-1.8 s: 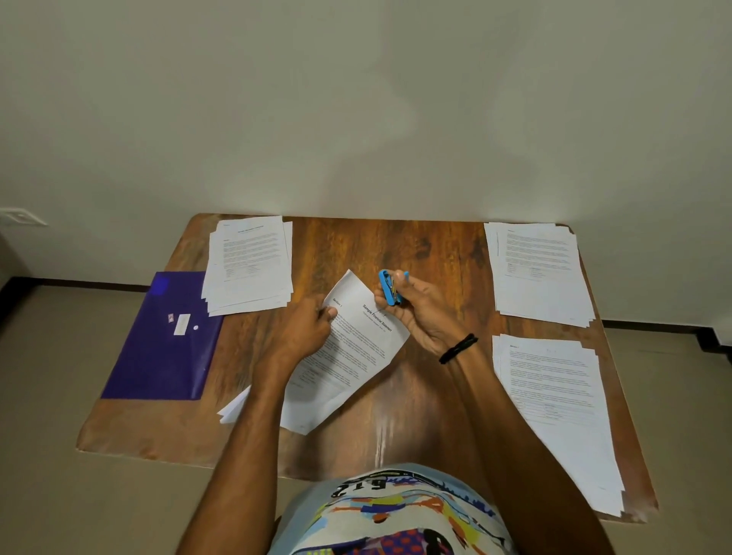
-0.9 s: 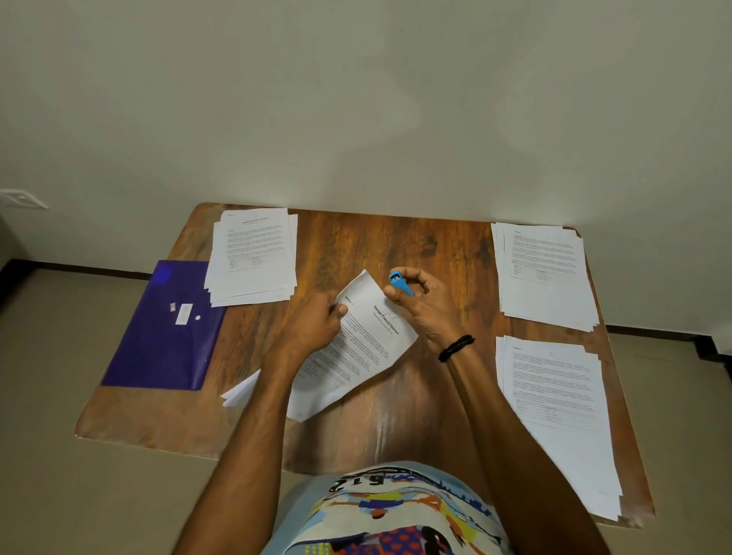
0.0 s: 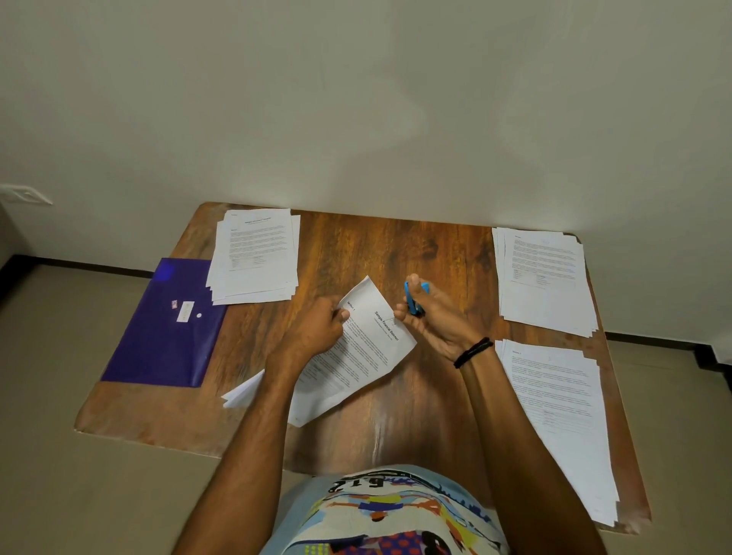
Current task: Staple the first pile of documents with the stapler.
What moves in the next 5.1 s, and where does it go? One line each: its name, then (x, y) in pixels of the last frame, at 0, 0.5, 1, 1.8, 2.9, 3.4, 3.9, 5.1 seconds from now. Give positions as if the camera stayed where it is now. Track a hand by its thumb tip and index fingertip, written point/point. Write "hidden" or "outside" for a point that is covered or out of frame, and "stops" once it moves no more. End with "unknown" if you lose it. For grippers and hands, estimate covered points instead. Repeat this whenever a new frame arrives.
small blue stapler: (414, 296) (411, 290) (409, 294) (401, 296) (400, 297) (399, 301) (399, 303) (442, 327)
financial statement paper set: (349, 352) (350, 350) (351, 348) (343, 338) (344, 341) (336, 344) (332, 346) (369, 327)
left hand: (349, 310)/(350, 313) (350, 308)/(350, 314) (351, 307)/(352, 312) (351, 306)/(354, 305) (354, 306)/(354, 309) (354, 310)/(351, 314) (353, 313)/(353, 313) (339, 274)/(346, 271)
right hand: (409, 279)/(403, 284) (420, 281)/(393, 273) (390, 297)/(401, 281) (392, 302)/(392, 281) (383, 306)/(394, 289) (384, 316)/(394, 284) (383, 317)/(387, 298) (432, 311)/(436, 310)

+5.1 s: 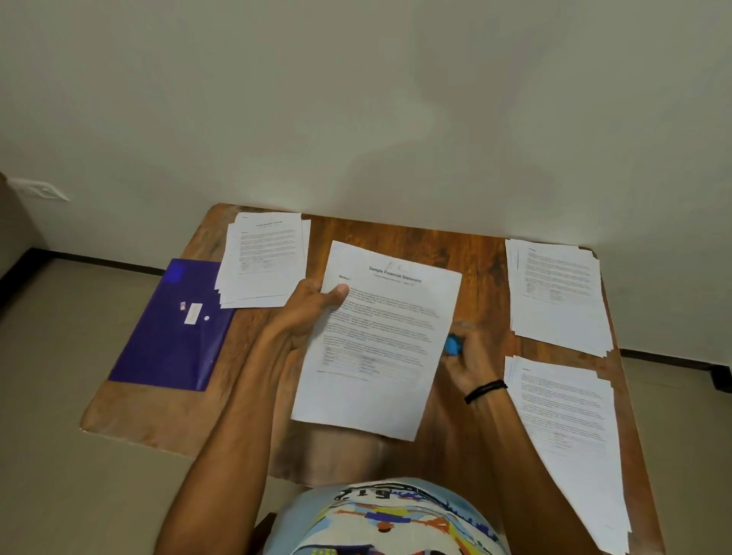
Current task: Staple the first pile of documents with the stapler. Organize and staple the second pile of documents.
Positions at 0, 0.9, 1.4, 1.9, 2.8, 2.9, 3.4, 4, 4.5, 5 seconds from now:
small blue stapler: (453, 344) (431, 337) (395, 268) (380, 275) (365, 338) (363, 346) hidden hidden (363, 348) (343, 264)
financial statement paper set: (377, 341) (373, 340) (354, 263) (350, 260) stops
loose pile of transcript pages: (264, 259) (264, 259) (264, 259) (264, 259) (264, 259) (264, 259) (266, 257) (264, 256) (240, 255) (240, 290)
left hand: (349, 286)/(356, 283) (333, 345)/(327, 336) (321, 270)/(314, 263) (336, 292)/(320, 271) (281, 288)/(272, 283) (263, 279)/(253, 274) (247, 254)/(220, 258) (240, 261)/(242, 256) (217, 279)/(210, 272) (220, 318)/(209, 304)
right hand: (443, 326)/(447, 326) (407, 334)/(412, 339) (381, 274)/(392, 272) (373, 279)/(386, 277) (336, 315)/(352, 322) (321, 303)/(328, 303) (275, 283)/(297, 264) (278, 281)/(299, 265) (360, 358)/(378, 350) (342, 272)/(351, 266)

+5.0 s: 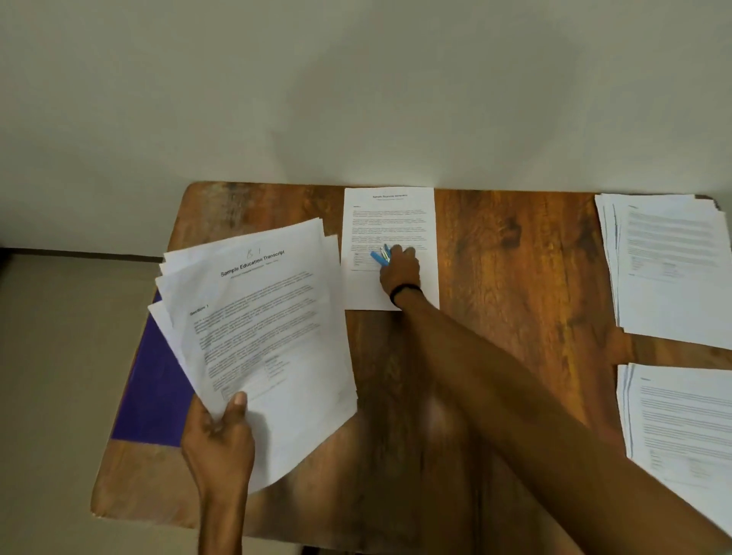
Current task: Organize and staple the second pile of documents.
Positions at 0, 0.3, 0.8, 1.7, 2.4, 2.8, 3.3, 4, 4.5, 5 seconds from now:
loose pile of transcript pages: (263, 343) (356, 377) (470, 435) (363, 424) (352, 424) (348, 420) (349, 420) (328, 421) stops
education transcript title sheet: hidden hidden hidden (365, 414) (504, 427) (508, 436) (508, 436) (508, 436) (534, 435) (506, 445)
printed white sheet: hidden hidden hidden hidden (354, 419) (345, 420) (344, 411) (379, 420) (443, 442) (435, 419)
left hand: (245, 397)/(222, 375) (331, 425)/(310, 395) (440, 468)/(423, 442) (310, 447)/(304, 436) (310, 440)/(298, 437) (288, 441)/(281, 435) (332, 437)/(279, 426) (345, 453)/(331, 433) (403, 465)/(396, 439) (453, 450)/(444, 432)
right hand: (383, 269)/(392, 257) (425, 295)/(410, 320) (516, 434)/(517, 421) (418, 413)/(424, 411) (561, 436)/(573, 442) (397, 430)/(407, 421) (462, 434)/(473, 424) (442, 467)/(495, 439) (498, 449)/(512, 433) (459, 477)/(467, 459)

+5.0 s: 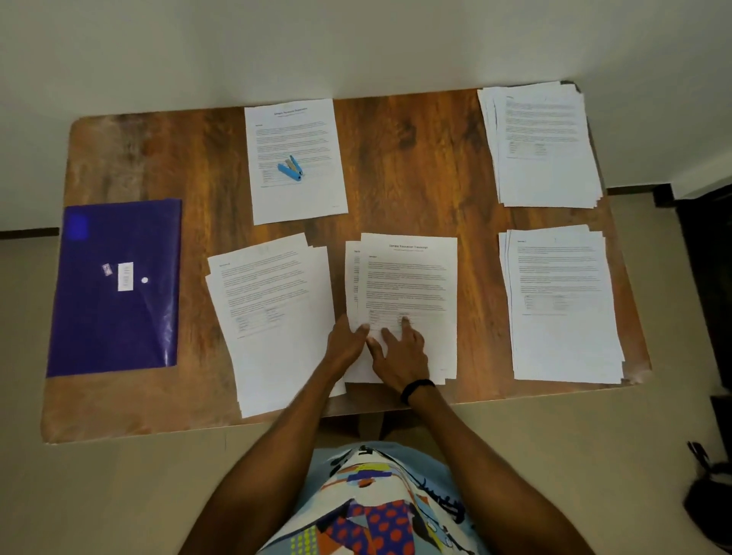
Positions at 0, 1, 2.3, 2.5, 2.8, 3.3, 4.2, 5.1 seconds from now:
loose pile of transcript pages: (276, 324) (276, 324) (267, 328) (266, 331) (269, 332) (265, 334) (220, 355) (203, 353)
education transcript title sheet: (408, 307) (377, 304) stops
left hand: (367, 321)/(362, 312) (360, 314)/(352, 313) (275, 321)/(239, 310) (267, 323)/(235, 312) (225, 331)/(230, 329) (262, 321)/(236, 310) (246, 341)/(200, 322) (242, 333)/(214, 318)
right hand: (373, 339)/(383, 330) (398, 318)/(409, 302) (264, 261)/(240, 287) (255, 268)/(235, 300) (277, 293)/(287, 252) (241, 282)/(255, 278) (299, 292)/(302, 264) (318, 283)/(316, 292)

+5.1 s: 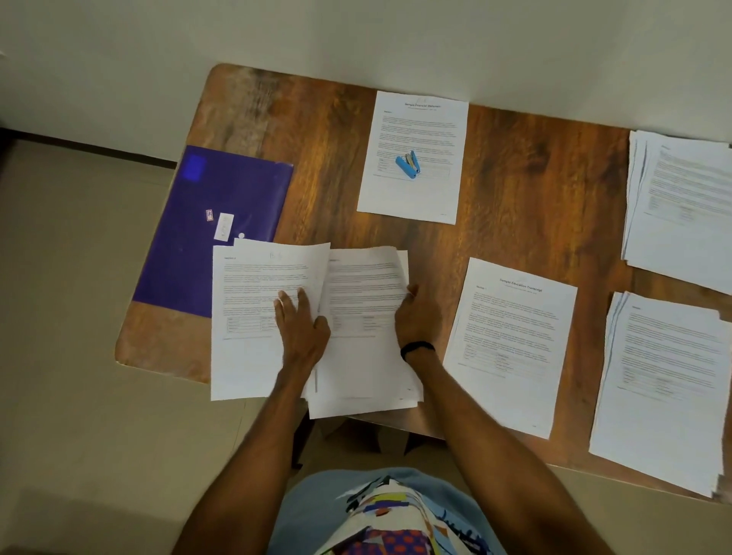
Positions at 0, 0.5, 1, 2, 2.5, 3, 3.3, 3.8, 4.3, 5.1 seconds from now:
loose pile of transcript pages: (280, 324) (276, 320) (266, 319) (280, 320) (295, 315) stops
education transcript title sheet: (510, 343) (510, 343) (510, 343) (510, 343) (510, 343) (510, 343) (518, 347) (519, 350) (663, 368) (469, 348)
printed white sheet: hidden hidden (368, 338) (446, 327) (593, 312) (459, 359) (426, 358) (426, 352) (437, 349) hidden
printed white sheet: (366, 330) (326, 293) (316, 300) (348, 278) (358, 276) (364, 286) stops
left hand: (321, 316)/(296, 291) (351, 318)/(330, 297) (317, 311)/(315, 301) (390, 314)/(333, 291) (406, 294)/(351, 268) (441, 301)/(438, 299) (403, 329)/(403, 314) (400, 330)/(398, 316) (418, 322)/(415, 308) (442, 322)/(440, 313)
right hand: (412, 289)/(409, 298) (362, 267)/(338, 290) (379, 290)/(395, 265) (485, 278)/(482, 289) (713, 317)/(700, 325) (525, 314)/(515, 315) (519, 310)/(555, 293) (524, 312)/(545, 287) (676, 353)/(660, 300) (483, 317)/(497, 287)

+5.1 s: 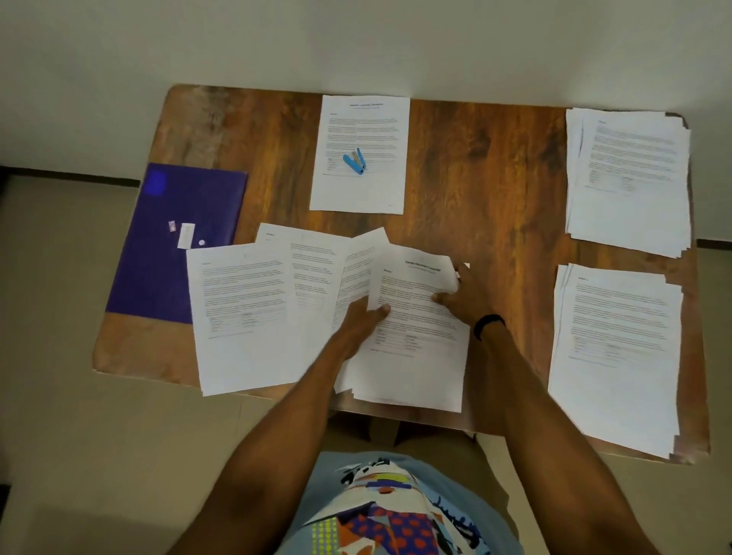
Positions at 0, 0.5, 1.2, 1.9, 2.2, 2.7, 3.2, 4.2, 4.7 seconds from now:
education transcript title sheet: (413, 328) (362, 301) (449, 313) (516, 310) (616, 362) (565, 308) (491, 288) (507, 264) (490, 293)
printed white sheet: (311, 286) (311, 286) (309, 273) (339, 251) (450, 300) (443, 304) (404, 314) hidden hidden
printed white sheet: (358, 269) (358, 269) (358, 269) (358, 269) (358, 269) (358, 269) (358, 269) (358, 269) (365, 288)
left hand: (390, 307)/(390, 299) (367, 290)/(371, 282) (347, 281)/(325, 275) (378, 257)/(372, 271) (497, 264)/(480, 270) (432, 297)/(402, 261) (416, 279)/(404, 257) (431, 273)/(432, 262) (395, 299)/(377, 267)
right hand: (431, 299)/(444, 270) (426, 303)/(421, 286) (495, 309)/(514, 293) (547, 335)/(542, 306) (579, 347)/(569, 341) (544, 338)/(538, 313) (478, 299)/(496, 283) (494, 301)/(491, 285) (502, 320)/(501, 294)

